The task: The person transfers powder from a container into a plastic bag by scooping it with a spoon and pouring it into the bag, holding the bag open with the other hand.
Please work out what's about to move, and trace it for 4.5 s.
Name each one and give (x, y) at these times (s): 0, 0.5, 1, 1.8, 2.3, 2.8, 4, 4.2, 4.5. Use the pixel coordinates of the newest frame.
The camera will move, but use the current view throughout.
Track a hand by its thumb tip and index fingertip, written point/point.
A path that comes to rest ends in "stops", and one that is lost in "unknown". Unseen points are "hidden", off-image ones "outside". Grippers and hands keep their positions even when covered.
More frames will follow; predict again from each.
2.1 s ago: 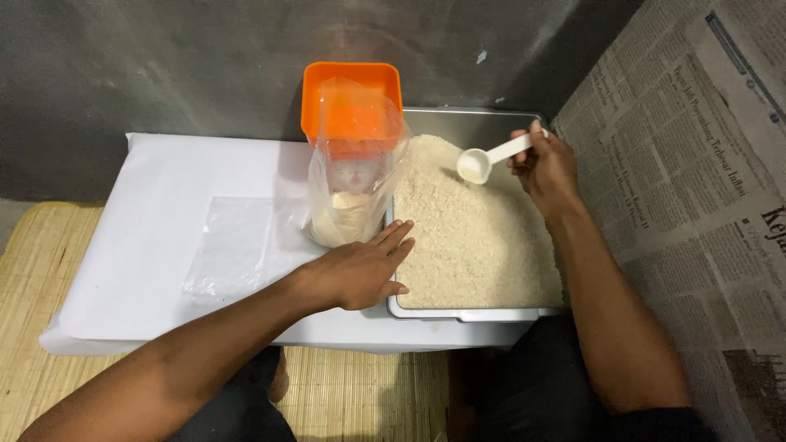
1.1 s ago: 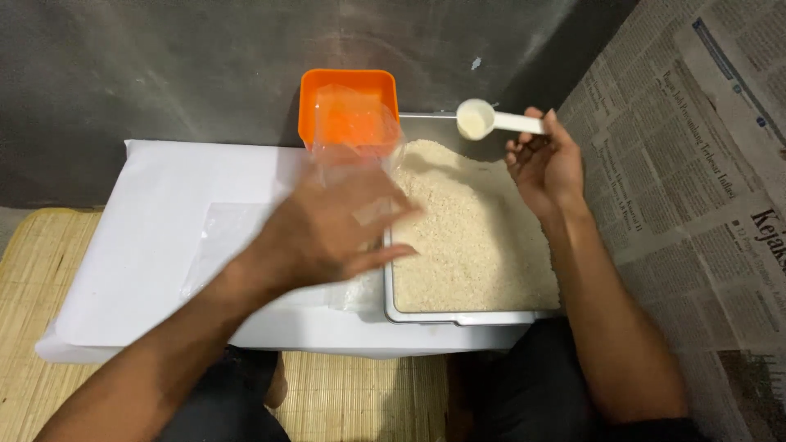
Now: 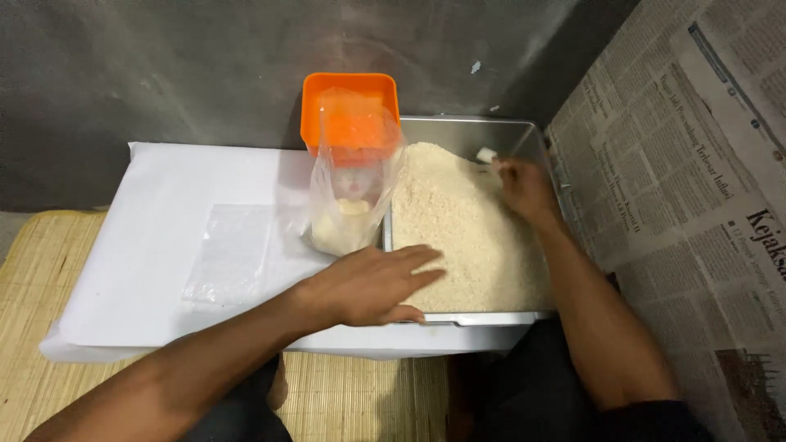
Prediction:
white plastic measuring spoon: (490, 157) (499, 157) (513, 157) (504, 165) (493, 162) (502, 159) (489, 130) (486, 168) (491, 158)
left hand: (421, 316)/(438, 271) (397, 290)/(404, 249) (394, 290)/(401, 253) (398, 291)/(405, 250) (398, 289)/(405, 247) (424, 256)/(426, 251) (427, 274)/(427, 275) (424, 322)/(439, 283) (404, 296)/(414, 253)
right hand: (504, 166)/(503, 176) (513, 147)/(507, 156) (524, 126)/(520, 153) (516, 149)/(511, 169) (528, 134)/(509, 146) (538, 138)/(522, 150) (506, 134)/(492, 130) (496, 176)/(490, 174) (520, 139)/(503, 147)

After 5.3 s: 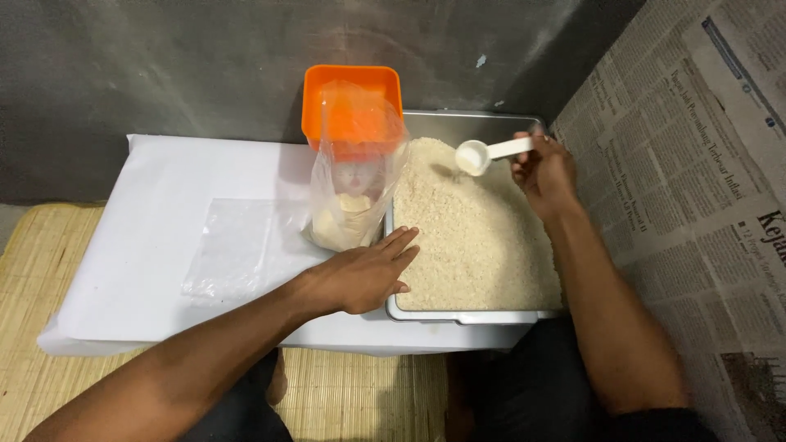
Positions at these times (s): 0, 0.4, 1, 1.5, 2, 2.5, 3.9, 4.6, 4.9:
white plastic measuring spoon: (493, 152) (493, 160) (482, 104) (463, 99) (475, 166) (486, 166) (503, 122) (473, 98) (487, 156)
left hand: (402, 287)/(413, 250) (423, 298)/(434, 276) (351, 175)/(325, 178) (364, 178)/(342, 178) (435, 329)/(431, 292) (400, 285)/(410, 246) (356, 184)/(345, 184) (358, 177)/(351, 178) (457, 345)/(440, 323)
right hand: (543, 132)/(521, 137) (535, 141)/(518, 149) (564, 105)/(520, 90) (523, 137)/(504, 118) (492, 173)/(486, 179) (502, 173)/(497, 174) (564, 109)/(536, 105) (522, 131)/(508, 110) (504, 157)/(496, 165)

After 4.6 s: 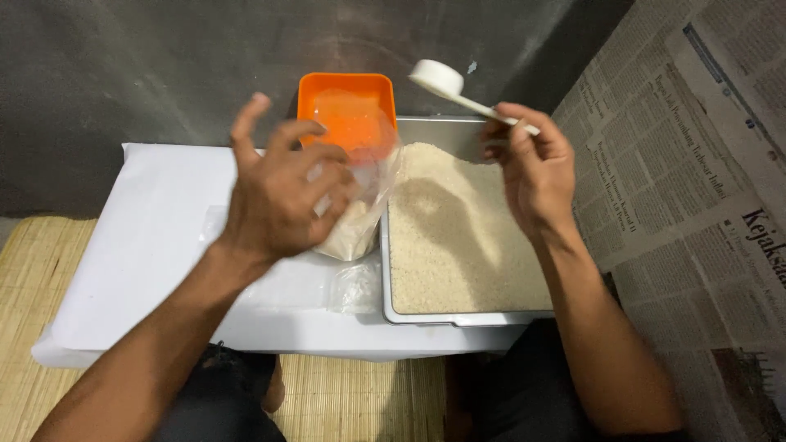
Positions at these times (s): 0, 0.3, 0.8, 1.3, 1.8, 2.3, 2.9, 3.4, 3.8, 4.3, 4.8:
white plastic measuring spoon: (467, 99) (482, 157) (490, 158) (454, 163) (487, 166) (492, 148) (398, 141) (486, 142) (477, 163) (459, 167) (488, 162)
left hand: (355, 177)/(348, 178) (453, 342)/(437, 320) (408, 307)/(410, 255) (400, 304)/(406, 259) (400, 302)/(414, 262) (403, 251)/(408, 234) (332, 162)/(325, 164) (432, 321)/(427, 300) (412, 311)/(415, 260) (400, 297)/(411, 257) (399, 299)/(417, 265)
right hand: (515, 131)/(501, 111) (499, 158)/(491, 166) (518, 136)/(501, 147) (478, 151)/(465, 151) (526, 146)/(508, 152) (543, 127)/(519, 135) (460, 168)/(436, 150) (492, 151)/(491, 152) (510, 140)/(495, 149) (482, 161)/(473, 159) (529, 144)/(513, 149)

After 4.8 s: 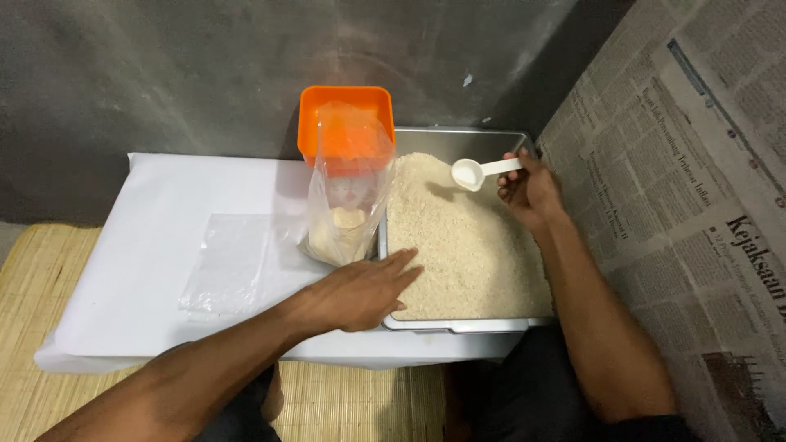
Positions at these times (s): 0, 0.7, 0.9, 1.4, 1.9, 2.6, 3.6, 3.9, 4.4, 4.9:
white plastic measuring spoon: (485, 169) (467, 123) (422, 125) (471, 118) (469, 166) (487, 156) (467, 165) (480, 169) (477, 153) (406, 109)
clear plastic bag with powder: (349, 196) (349, 192) (348, 187) (319, 152) (319, 152) (319, 152) (319, 152) (319, 152) (319, 152) (320, 184)
left hand: (398, 302)/(416, 270) (337, 183)/(324, 183) (333, 163)/(313, 173) (399, 299)/(413, 286) (411, 298)/(411, 247) (395, 278)/(404, 234) (377, 285)/(404, 235) (384, 279)/(426, 234) (408, 229)/(412, 215) (307, 141)/(285, 171)
right hand: (525, 152)/(509, 157) (534, 118)/(502, 116) (493, 139)/(467, 115) (490, 138)/(483, 124) (495, 149)/(482, 158) (517, 139)/(498, 149) (495, 158)/(482, 163) (525, 150)/(507, 156) (526, 133)/(505, 142) (483, 110)/(453, 93)

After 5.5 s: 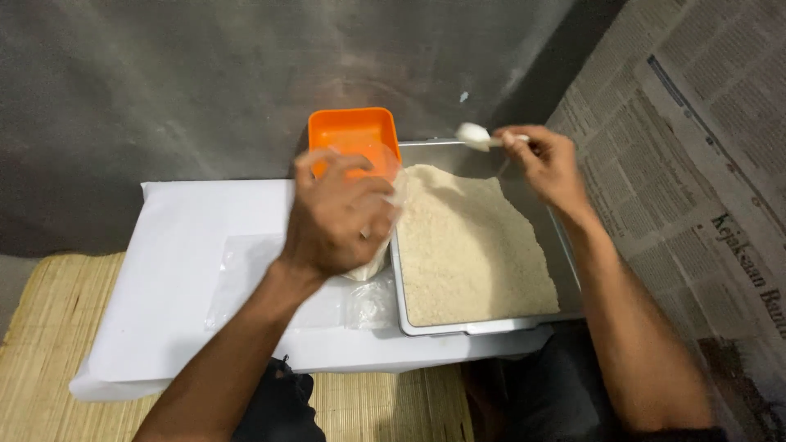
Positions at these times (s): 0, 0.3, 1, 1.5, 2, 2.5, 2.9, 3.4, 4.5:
white plastic measuring spoon: (488, 139) (497, 163) (494, 167) (485, 179) (505, 157) (484, 129) (401, 156) (475, 149) (460, 174)
clear plastic bag with powder: (386, 206) (386, 206) (386, 206) (386, 206) (386, 206) (370, 206) (366, 210) (361, 206) (361, 206)
left hand: (396, 209)/(381, 218) (490, 325)/(460, 312) (433, 307)/(426, 263) (437, 305)/(440, 262) (433, 249)/(425, 245) (370, 212)/(351, 214) (349, 190)/(336, 202) (415, 293)/(417, 283) (412, 308)/(426, 272)
right hand: (507, 140)/(500, 136) (515, 170)/(503, 166) (508, 140)/(503, 161) (502, 148)/(498, 165) (534, 137)/(522, 147) (527, 107)/(510, 111) (463, 139)/(440, 140) (486, 145)/(490, 152) (478, 143)/(472, 158)

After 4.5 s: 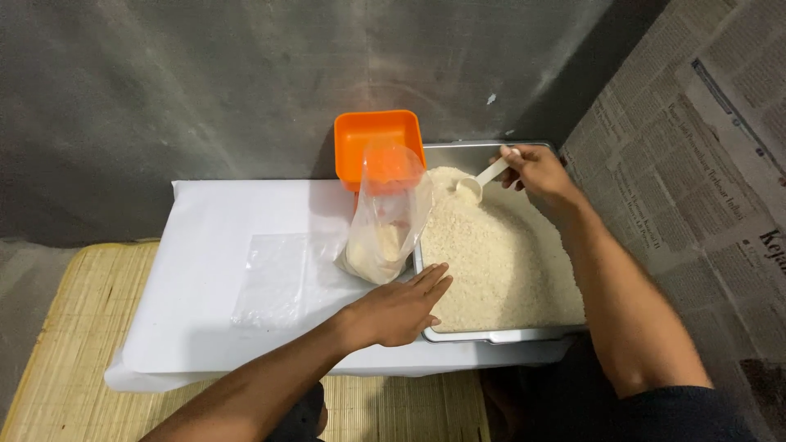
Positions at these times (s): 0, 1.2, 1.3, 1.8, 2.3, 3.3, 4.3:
white plastic measuring spoon: (483, 179) (491, 130) (472, 132) (458, 126) (504, 189) (503, 170) (443, 151)
left hand: (432, 318)/(446, 280) (378, 202)/(364, 204) (371, 194)/(359, 199) (373, 200)/(368, 203) (469, 339)/(476, 298) (434, 319)/(445, 281) (366, 190)/(352, 206)
right hand: (503, 149)/(496, 163) (548, 105)/(522, 115) (539, 110)/(510, 118) (514, 133)/(497, 125) (518, 190)/(515, 193) (535, 136)/(523, 149) (514, 126)/(483, 127)

